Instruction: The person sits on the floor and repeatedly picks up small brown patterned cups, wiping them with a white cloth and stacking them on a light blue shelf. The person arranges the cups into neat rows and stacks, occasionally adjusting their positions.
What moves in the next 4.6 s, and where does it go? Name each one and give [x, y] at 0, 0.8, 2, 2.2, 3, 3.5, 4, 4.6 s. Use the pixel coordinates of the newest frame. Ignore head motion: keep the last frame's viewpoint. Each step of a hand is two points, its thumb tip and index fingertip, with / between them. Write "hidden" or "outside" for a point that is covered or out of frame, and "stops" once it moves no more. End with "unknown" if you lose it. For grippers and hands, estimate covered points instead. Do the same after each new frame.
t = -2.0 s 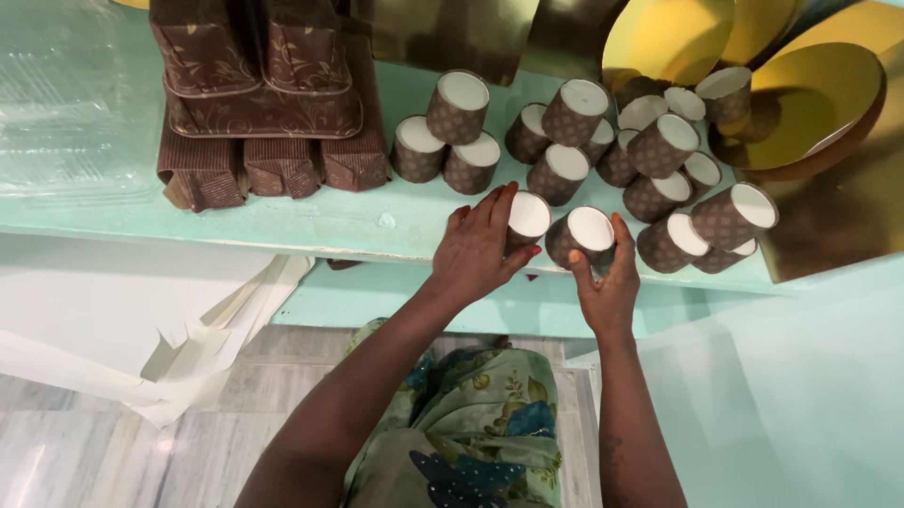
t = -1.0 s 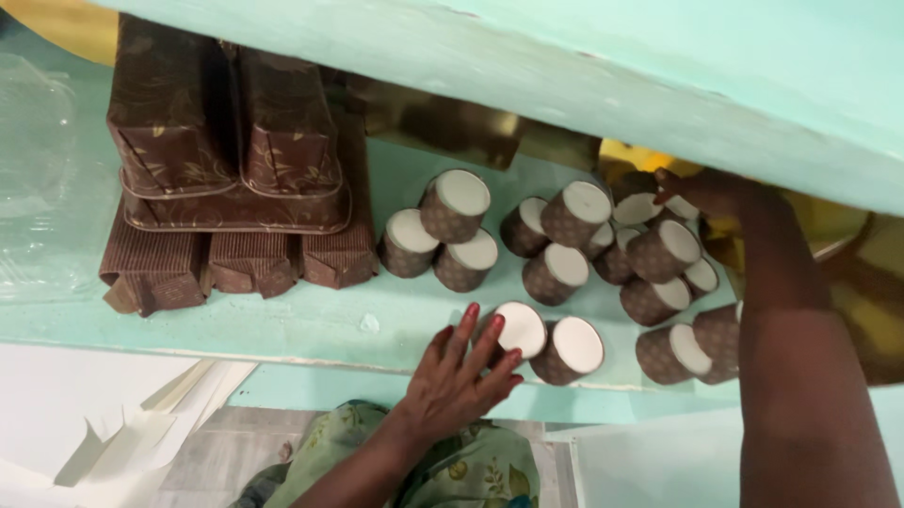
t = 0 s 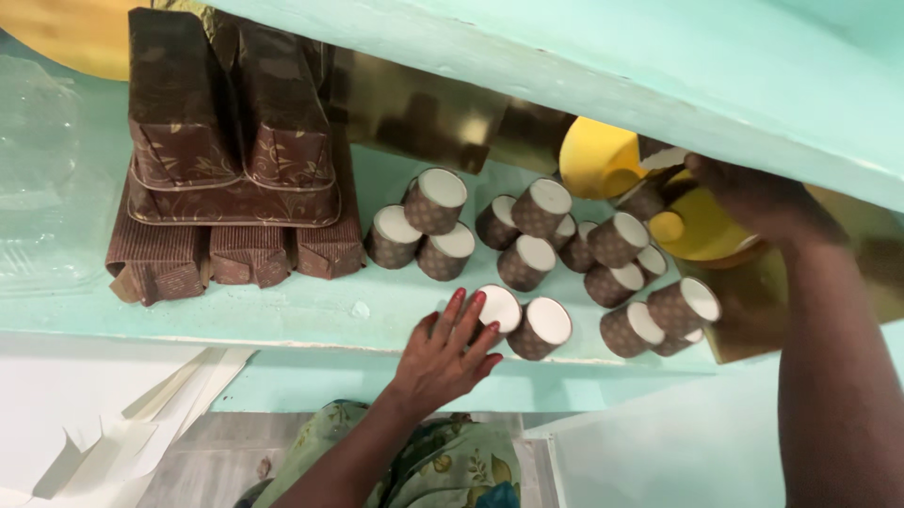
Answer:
brown patterned paper cup: [660, 151] [501, 473] outside outside [394, 476] [388, 474] [390, 480] [392, 480]
brown paper cup with torn seam: [664, 158] [493, 479] [545, 303] stops
brown patterned paper cup: [643, 202] [643, 202] [643, 202] [643, 202] hidden hidden [640, 221] [664, 180]
left hand: [498, 355]/[494, 322] [501, 461]/[493, 410] [459, 446]/[458, 412] outside/[429, 485] [409, 502]/outside [401, 505]/[388, 497] outside/[394, 501] [410, 507]/[402, 498]
right hand: [690, 159]/[702, 139] [520, 490]/[499, 485] outside outside [729, 286]/[712, 275] [640, 200]/[651, 196] [638, 231]/[647, 223] [664, 169]/[676, 153]

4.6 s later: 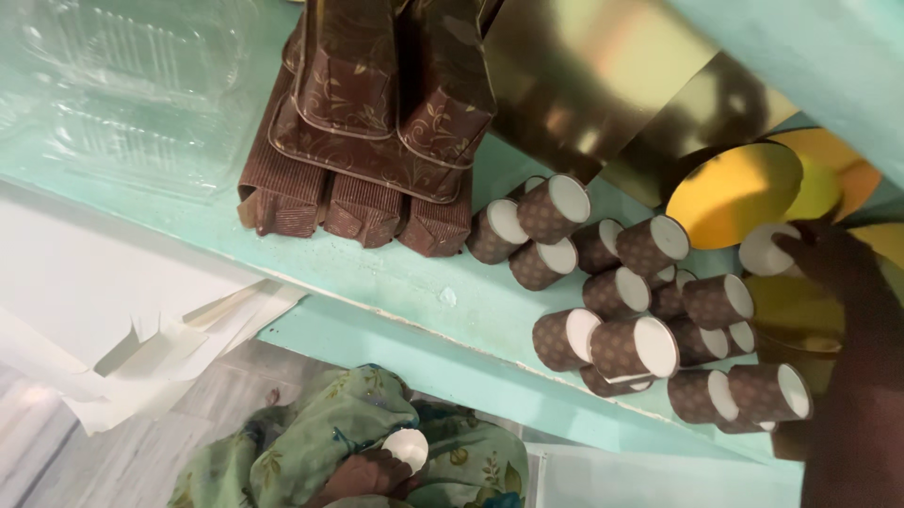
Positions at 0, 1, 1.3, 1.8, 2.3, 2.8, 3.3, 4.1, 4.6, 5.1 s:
brown patterned paper cup: [404, 453] [462, 455] [451, 476] [493, 478] [498, 434] [536, 315] [518, 302] [499, 310] stops
brown patterned paper cup: [770, 250] outside outside outside outside outside outside [530, 501] [521, 505] [473, 332]
left hand: [413, 483]/[406, 472] [441, 426]/[446, 418] [448, 440]/[451, 429] outside/[491, 438] [506, 481]/[503, 389] [542, 352]/[529, 276] [524, 337]/[511, 266] [539, 502]/[536, 412] outside/[518, 475] [458, 369]/[446, 300]
right hand: [773, 239]/[789, 226] [509, 503]/[489, 485] [512, 504]/[483, 495] [524, 501]/[500, 487] [551, 486]/[521, 477] [551, 491]/[526, 471] [554, 483]/[529, 463] [547, 477]/[524, 458] [507, 467]/[484, 456] [527, 475]/[482, 465]

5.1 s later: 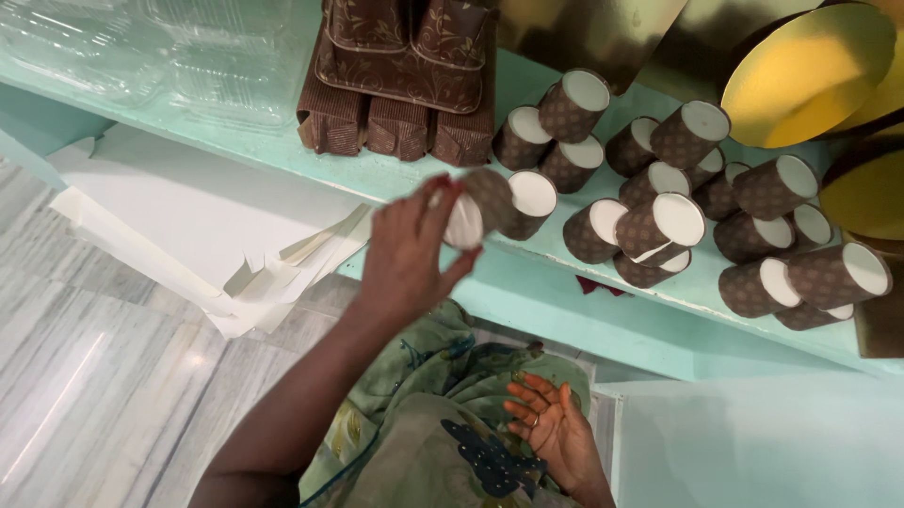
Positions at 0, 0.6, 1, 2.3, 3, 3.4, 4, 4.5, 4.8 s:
brown patterned paper cup: [476, 207] [449, 191] [452, 195] [433, 193] [460, 191] [450, 185] [446, 185] stops
brown patterned paper cup: [775, 186] [775, 186] [775, 186] [812, 192] [794, 182] [763, 184] stops
brown patterned paper cup: [689, 134] [689, 134] [689, 134] [689, 134] [689, 134] [689, 134] [743, 98] [657, 143] [658, 141]
brown patterned paper cup: [573, 104] [573, 104] [573, 104] [573, 104] [573, 104] [573, 104] [573, 104] [573, 104] [553, 119]
left hand: [477, 259]/[454, 188] [457, 205]/[429, 152] [447, 229]/[425, 181] [423, 225]/[420, 182] [456, 224]/[440, 177] [449, 220]/[432, 173] [452, 228]/[432, 184] [451, 231]/[434, 188] [453, 237]/[435, 195]
right hand: [569, 384]/[526, 378] outside [837, 242]/[836, 237] [771, 207]/[806, 148] [773, 197]/[793, 154] [702, 156]/[740, 94] [736, 109]/[763, 73] [639, 140]/[671, 69] [553, 142]/[556, 70]

